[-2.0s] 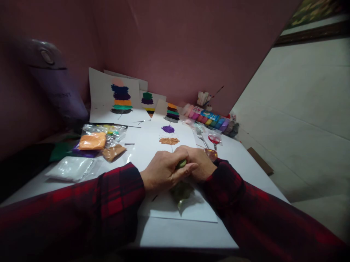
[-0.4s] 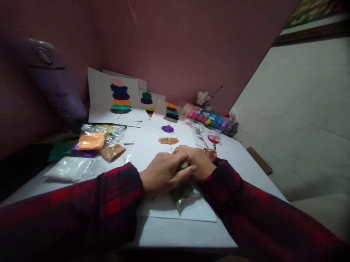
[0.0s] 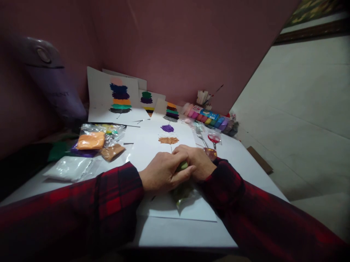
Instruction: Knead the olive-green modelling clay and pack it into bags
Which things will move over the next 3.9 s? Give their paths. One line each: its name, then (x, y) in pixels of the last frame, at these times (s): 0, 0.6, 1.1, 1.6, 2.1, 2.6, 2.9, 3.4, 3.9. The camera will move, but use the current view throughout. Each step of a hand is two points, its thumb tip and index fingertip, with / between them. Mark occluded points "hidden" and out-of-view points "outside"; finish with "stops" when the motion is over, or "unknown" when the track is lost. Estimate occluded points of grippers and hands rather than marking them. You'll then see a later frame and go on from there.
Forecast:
left hand: (192, 168)/(185, 171) (192, 167)/(185, 171) (190, 160)/(184, 168) (193, 167)/(184, 168) (193, 167)/(185, 165) (195, 172)/(185, 171) (193, 169)/(182, 175) (193, 171)/(185, 174) (194, 174)/(183, 176)

